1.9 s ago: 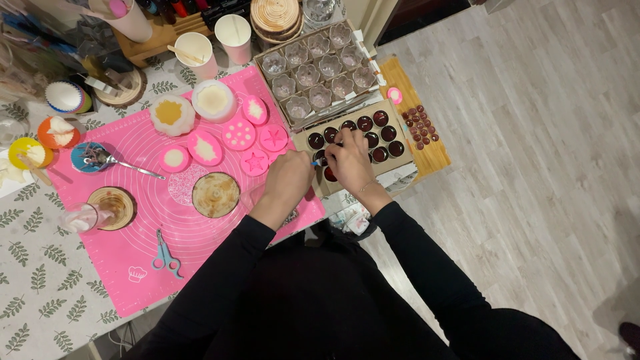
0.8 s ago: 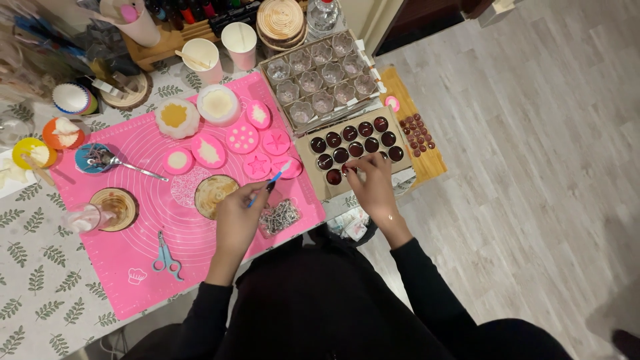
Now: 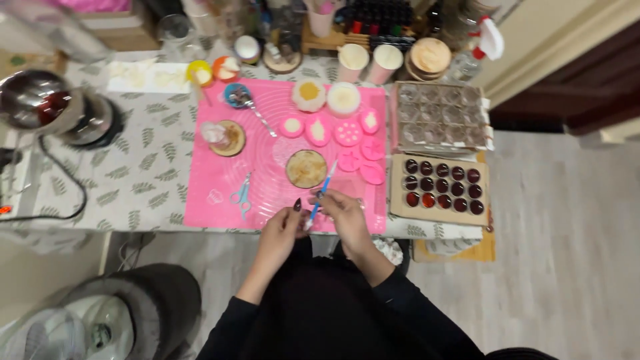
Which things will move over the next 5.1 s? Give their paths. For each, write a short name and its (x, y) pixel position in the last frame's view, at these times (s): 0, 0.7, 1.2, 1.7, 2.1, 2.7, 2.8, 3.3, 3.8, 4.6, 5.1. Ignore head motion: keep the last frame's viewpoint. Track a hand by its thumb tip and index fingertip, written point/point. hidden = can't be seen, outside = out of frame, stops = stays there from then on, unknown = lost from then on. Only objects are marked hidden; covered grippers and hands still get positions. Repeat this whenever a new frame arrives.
blue sculpting tool with white tips: (322, 194) (231, 153) (221, 158) (283, 177) (286, 179) (216, 162) (205, 162) (283, 181) (306, 174) stops
clear plastic box of wicks: (342, 222) (342, 222) (342, 222) (342, 222) (342, 222) (342, 222) (342, 222) (342, 222) (342, 222) (345, 210) (362, 193)
left hand: (296, 207)/(305, 213) (184, 154)/(183, 122) (191, 145)/(182, 125) (181, 148)/(168, 117) (185, 149)/(173, 121) (174, 136)/(176, 136) (176, 139)/(182, 144) (176, 139)/(167, 122) (245, 174)/(251, 175) (323, 192)/(310, 193) (336, 172)/(355, 181)
right hand: (322, 197)/(313, 195) (220, 151)/(220, 144) (211, 156)/(214, 151) (274, 183)/(276, 178) (281, 180)/(279, 175) (211, 165)/(213, 160) (201, 164)/(202, 158) (274, 183)/(280, 180) (313, 203)/(323, 194) (369, 212)/(372, 209) (400, 189)/(399, 175)

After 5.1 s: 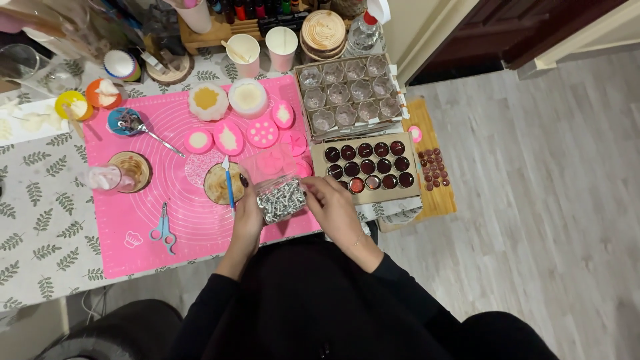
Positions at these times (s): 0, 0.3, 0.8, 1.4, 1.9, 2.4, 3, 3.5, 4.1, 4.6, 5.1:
clear plastic box of wicks: (281, 200) (283, 202) (283, 200) (280, 203) (281, 217) stops
short candle wick with metal base: hidden hidden hidden (297, 187) (305, 199) (297, 180) (310, 178) (310, 177) (310, 175) (361, 163) (354, 163)
left hand: (248, 184)/(273, 187) (257, 180)/(272, 192) (257, 178)/(279, 185) (250, 181)/(269, 194) (267, 199)/(268, 205) (283, 185)/(293, 173) (296, 184)/(307, 178) (296, 185)/(307, 178) (298, 179)/(304, 165) (247, 209)/(238, 197) (255, 206)/(249, 195)
right hand: (307, 195)/(304, 181) (305, 200)/(294, 187) (303, 200)/(302, 191) (302, 194)/(300, 186) (305, 192)/(302, 187) (306, 182)/(301, 178) (317, 180)/(311, 176) (317, 180)/(311, 178) (322, 182)/(316, 172) (369, 164)/(370, 161) (358, 166)/(358, 163)

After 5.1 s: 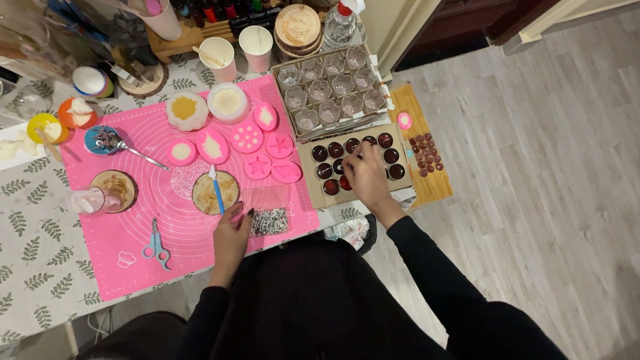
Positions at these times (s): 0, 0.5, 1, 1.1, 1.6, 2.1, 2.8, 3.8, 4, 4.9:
clear plastic box of wicks: (269, 221) (271, 221) (259, 231) (255, 232) (255, 237) (260, 233) (265, 229) (276, 232) (276, 233) (303, 226)
short candle wick with metal base: hidden hidden hidden hidden hidden (281, 213) (356, 174) (361, 161) (361, 161) (357, 165)
left hand: (247, 216)/(240, 205) (252, 215)/(248, 204) (232, 217)/(239, 216) (225, 215)/(230, 212) (234, 208)/(239, 206) (236, 207)/(241, 204) (242, 218)/(247, 214) (233, 204)/(251, 211) (235, 205)/(252, 210) (267, 188)/(280, 197)
right hand: (346, 167)/(346, 164) (346, 168)/(346, 163) (347, 187)/(343, 181) (319, 208)/(316, 196) (273, 226)/(271, 210) (288, 217)/(284, 210) (363, 174)/(364, 170) (362, 164)/(361, 160) (362, 164)/(361, 159) (310, 213)/(314, 204)

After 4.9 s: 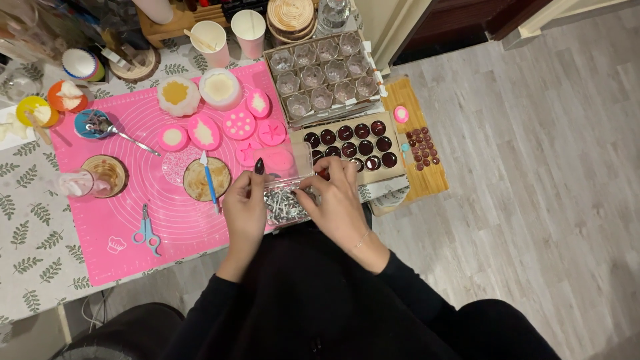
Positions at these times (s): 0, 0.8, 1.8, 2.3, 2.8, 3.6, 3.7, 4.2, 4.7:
clear plastic box of wicks: (288, 204) (293, 201) (277, 204) (278, 202) (295, 199) (262, 210) (264, 207) hidden hidden
short candle wick with metal base: hidden (313, 178) (368, 145) stops
short candle wick with metal base: hidden hidden hidden hidden hidden (321, 178) (321, 179) (307, 189) (307, 189)
left hand: (257, 171)/(271, 181) (256, 173)/(270, 182) (241, 175)/(258, 185) (243, 173)/(258, 186) (266, 165)/(278, 177) (231, 195)/(242, 199) (235, 195)/(245, 197) (297, 205)/(298, 187) (298, 199)/(305, 190)
right hand: (299, 196)/(303, 187) (317, 189)/(316, 181) (370, 147)/(371, 144) (382, 145)/(384, 139) (317, 191)/(319, 181) (332, 180)/(324, 175) (330, 180)/(323, 176) (312, 190)/(303, 187) (313, 191)/(302, 188)

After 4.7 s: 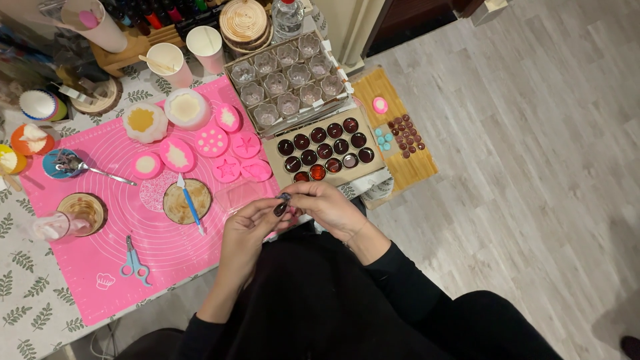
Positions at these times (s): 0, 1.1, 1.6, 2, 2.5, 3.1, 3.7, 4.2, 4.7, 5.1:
clear plastic box of wicks: hidden hidden (252, 216) (252, 216) (252, 216) (251, 217) (216, 233) (224, 219) stops
short candle wick with metal base: (285, 199) (311, 199) (363, 145) (359, 140) (363, 142) stops
left hand: (277, 211)/(283, 200) (296, 204)/(306, 196) (247, 196)/(233, 171) (219, 218)/(198, 209) (225, 222)/(208, 214) (226, 212)/(227, 212) (194, 221)/(201, 219) (200, 208)/(212, 204) (200, 214)/(209, 210) (200, 215)/(210, 212)
right hand: (292, 200)/(281, 198) (315, 195)/(303, 193) (365, 148)/(364, 146) (362, 143)/(363, 141) (368, 145)/(369, 140) (277, 229)/(274, 219) (240, 236)/(233, 225) (246, 217)/(246, 208) (253, 221)/(252, 215) (253, 219)/(249, 209)

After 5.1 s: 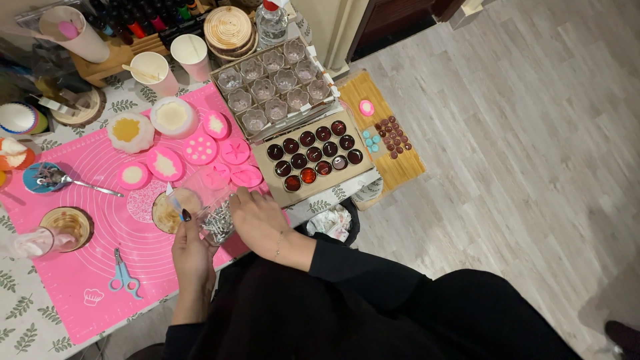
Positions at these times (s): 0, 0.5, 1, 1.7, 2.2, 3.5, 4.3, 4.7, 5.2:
clear plastic box of wicks: (219, 222) (241, 217) (249, 216) (246, 216) (248, 213) (260, 216) (256, 218) (261, 216) (267, 217)
short candle wick with metal base: hidden (267, 192) (305, 180) (303, 184) (294, 186) (294, 186) (294, 186) (294, 186) hidden
left hand: (191, 218)/(201, 216) (205, 215)/(217, 212) (213, 211)/(226, 210) (207, 214)/(223, 210) (210, 210)/(224, 205) (226, 211)/(238, 212) (221, 215)/(234, 215) (225, 211)/(239, 211) (236, 209)/(250, 209)
right hand: (244, 219)/(240, 209) (272, 197)/(267, 195) (312, 177)/(313, 175) (307, 184)/(309, 183) (316, 178)/(314, 173) (322, 180)/(321, 174) (316, 180)/(312, 173) (328, 175)/(329, 164) (281, 219)/(284, 207)

